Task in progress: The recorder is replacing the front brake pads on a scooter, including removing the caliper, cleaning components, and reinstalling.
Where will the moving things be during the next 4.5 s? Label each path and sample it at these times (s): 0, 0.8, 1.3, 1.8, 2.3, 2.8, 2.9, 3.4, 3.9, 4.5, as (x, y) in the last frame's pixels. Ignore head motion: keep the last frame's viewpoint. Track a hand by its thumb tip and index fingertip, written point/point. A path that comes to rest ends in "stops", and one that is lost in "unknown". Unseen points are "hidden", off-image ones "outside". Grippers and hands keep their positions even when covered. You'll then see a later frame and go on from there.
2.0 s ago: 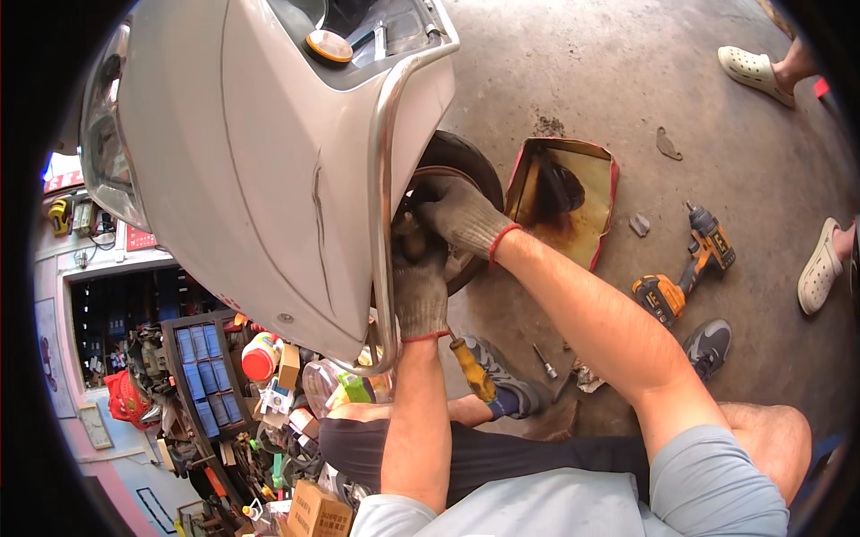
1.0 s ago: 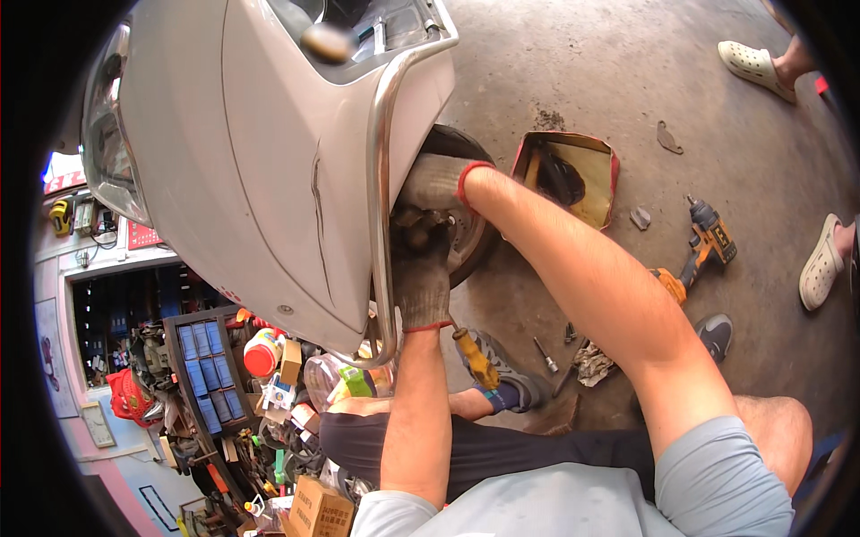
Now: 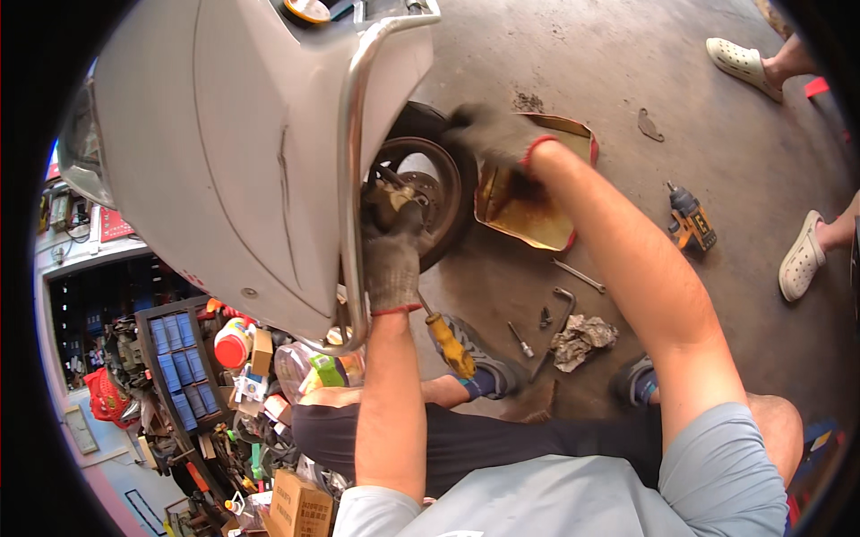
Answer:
small silver wrench: (579, 275) (579, 275) (564, 269) (562, 284) (461, 170) (404, 158) (393, 160) (389, 156) hidden hidden
left hand: (419, 204)/(379, 188) (429, 205)/(403, 192) (416, 198)/(395, 191) (415, 198)/(396, 190) (415, 202)/(375, 190) (410, 205)/(366, 192) (407, 209)/(360, 195) (410, 208)/(364, 197) (402, 202)/(380, 190) (417, 213)/(383, 200)
right hand: (451, 138)/(453, 131) (585, 272)/(586, 266) (577, 278)/(578, 272) (574, 284)/(577, 284) (479, 184)/(474, 177) (438, 193)/(435, 183) (424, 185)/(422, 177) (439, 187)/(429, 178) (435, 186)/(421, 173) (427, 201)/(436, 188)

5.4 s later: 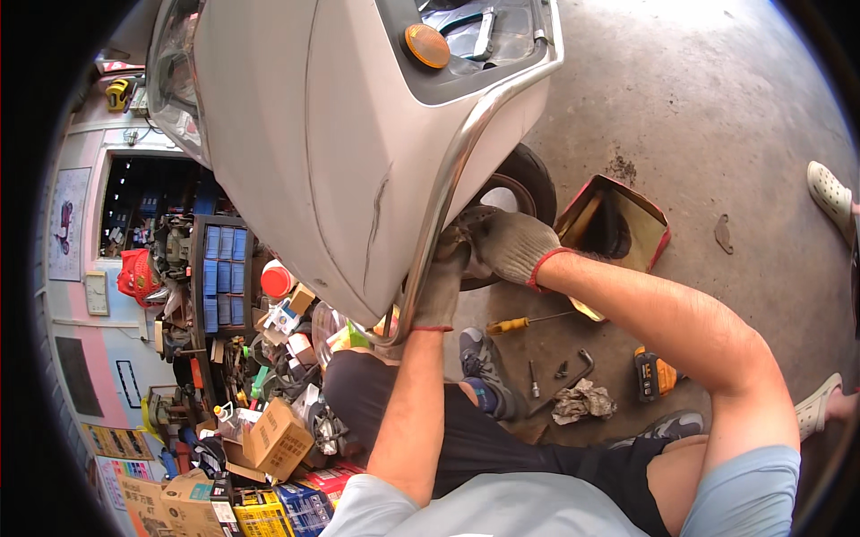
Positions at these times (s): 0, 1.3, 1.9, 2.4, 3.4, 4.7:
brass-colored brake caliper: (454, 236) (427, 264) (431, 272) (426, 284) (448, 246) (449, 239)
small silver wrench: hidden hidden hidden hidden (476, 230) (495, 237)
left hand: (457, 245)/(442, 235) (402, 254)/(390, 248) (413, 268)/(397, 249) (420, 301)/(379, 261) (459, 252)/(444, 237) (465, 243)/(441, 226)
right hand: (472, 242)/(472, 227) (473, 249)/(473, 257) (474, 249)/(486, 264) (472, 250)/(482, 261) (475, 251)/(485, 254) (658, 235)/(668, 230)

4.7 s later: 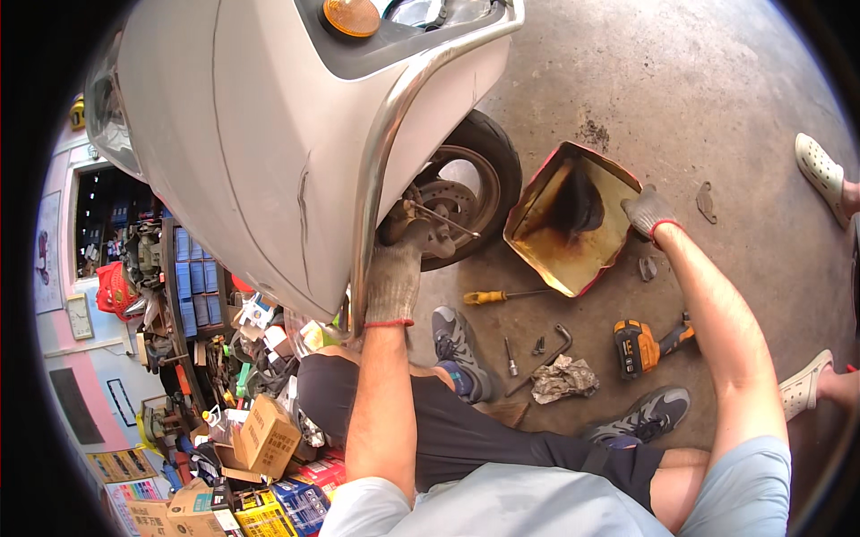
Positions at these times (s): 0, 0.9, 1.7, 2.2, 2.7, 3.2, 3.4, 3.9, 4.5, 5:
brass-colored brake caliper: (404, 222) (405, 221) (411, 222) (400, 223) (393, 227) (416, 212) (430, 197) (455, 172) (441, 190) (444, 192)
scooter front wheel: (454, 196) (454, 196) (454, 196) (454, 196) (454, 196) (446, 197) (441, 199) (433, 208) (461, 195) (461, 195)
left hand: (422, 225)/(396, 208) (424, 228)/(399, 210) (436, 226)/(400, 209) (410, 235)/(387, 213) (347, 246)/(346, 239) (347, 239)/(347, 233) (354, 261)/(352, 254) (380, 275)/(364, 269) (455, 207)/(422, 192) (457, 187)/(411, 176)
right hand: (634, 204)/(645, 198) (517, 150)/(519, 163) (440, 238)/(423, 242) (411, 228)/(402, 223) (398, 231)/(393, 230) (433, 206)/(420, 201) (455, 187)/(431, 183) (473, 159)/(441, 167) (465, 179)/(445, 198) (489, 214)/(485, 207)

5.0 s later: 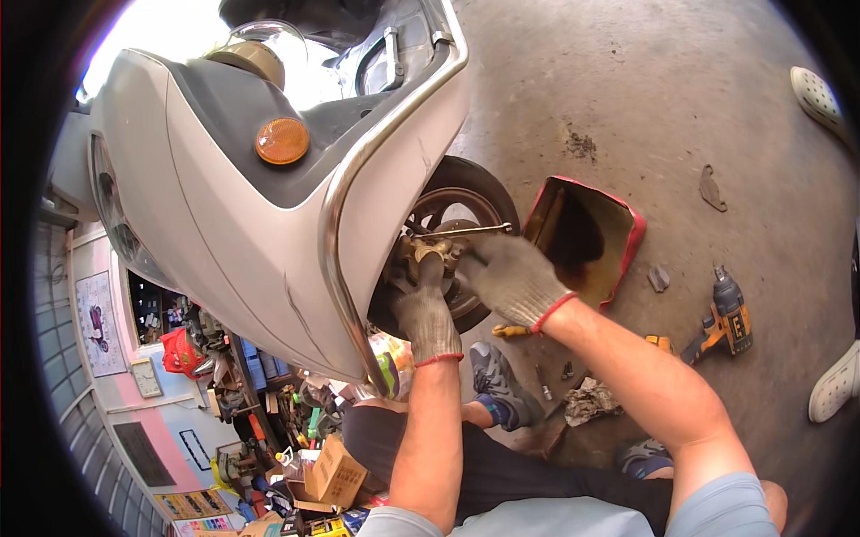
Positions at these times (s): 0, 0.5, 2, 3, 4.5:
brass-colored brake caliper: (429, 256) (427, 264) hidden (427, 260) (413, 264)
small silver wrench: (465, 231) (451, 235) hidden (448, 224) (433, 222)
left hand: (434, 253)/(401, 246) (428, 268)/(394, 259) (445, 275)/(402, 259) (433, 265)/(389, 250) (429, 261)/(401, 255)
right hand: (466, 273)/(469, 262) (481, 244)/(476, 233) (426, 241)/(423, 224) (484, 238)/(471, 232) (432, 234)/(425, 233)

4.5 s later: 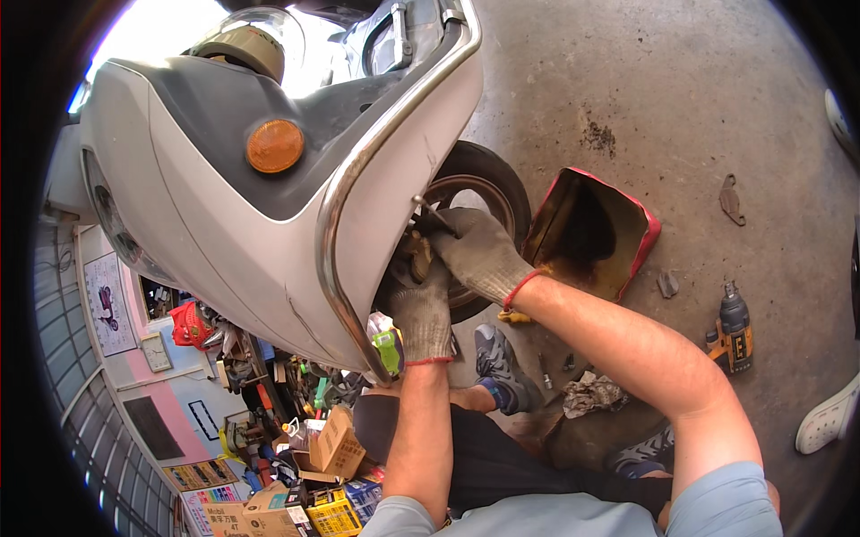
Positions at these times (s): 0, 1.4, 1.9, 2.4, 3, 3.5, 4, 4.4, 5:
small silver wrench: (439, 219) hidden hidden (444, 231) (445, 228) (450, 209) (453, 204) hidden hidden
right hand: (438, 230)/(431, 226) (436, 244)/(443, 227) (457, 231)/(456, 223) (460, 253)/(453, 232) (461, 245)/(466, 227) (449, 232)/(447, 237) (460, 226)/(460, 232) (466, 233)/(466, 227) (462, 242)/(456, 229)

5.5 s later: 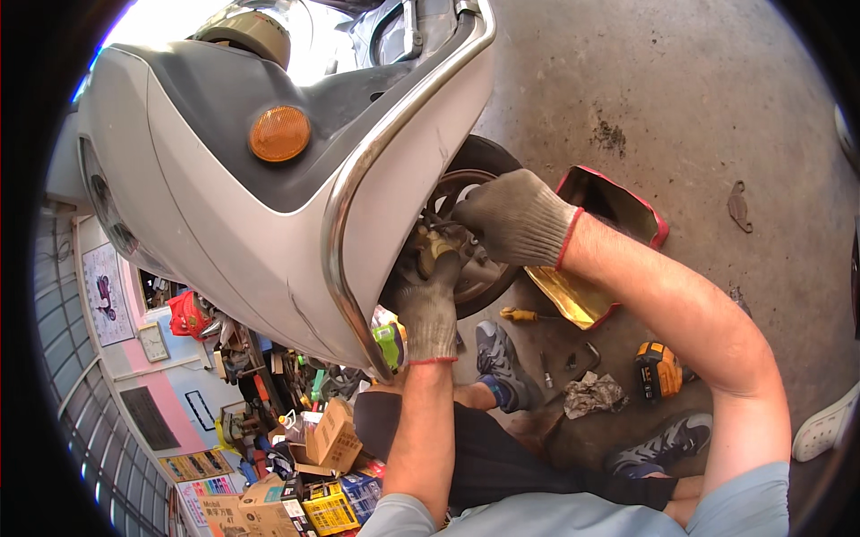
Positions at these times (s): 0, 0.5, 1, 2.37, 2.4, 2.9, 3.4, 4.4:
brass-colored brake caliper: (438, 246) (439, 245) (430, 247) (440, 250) (439, 251) (447, 242) (455, 229) (461, 220)
small silver wrench: hidden (458, 210) (451, 213) (610, 138) (613, 139) (619, 106) (488, 206) (495, 218)
red and gold cut-open oil tin tray: (603, 231) (603, 231) (603, 231) (587, 223) (586, 223) (592, 205) stops
left hand: (448, 253)/(421, 240) (447, 253)/(422, 242) (447, 254)/(421, 237) (457, 250)/(439, 240) (455, 251)/(438, 241) (465, 244)/(444, 239) (441, 247)/(425, 237) (423, 232)/(443, 198)
right hand: (489, 238)/(474, 223) (472, 233)/(472, 211) (451, 235)/(447, 229) (627, 149)/(624, 144) (630, 149)/(628, 146) (626, 116)/(631, 112) (481, 223)/(482, 207) (477, 239)/(481, 228)

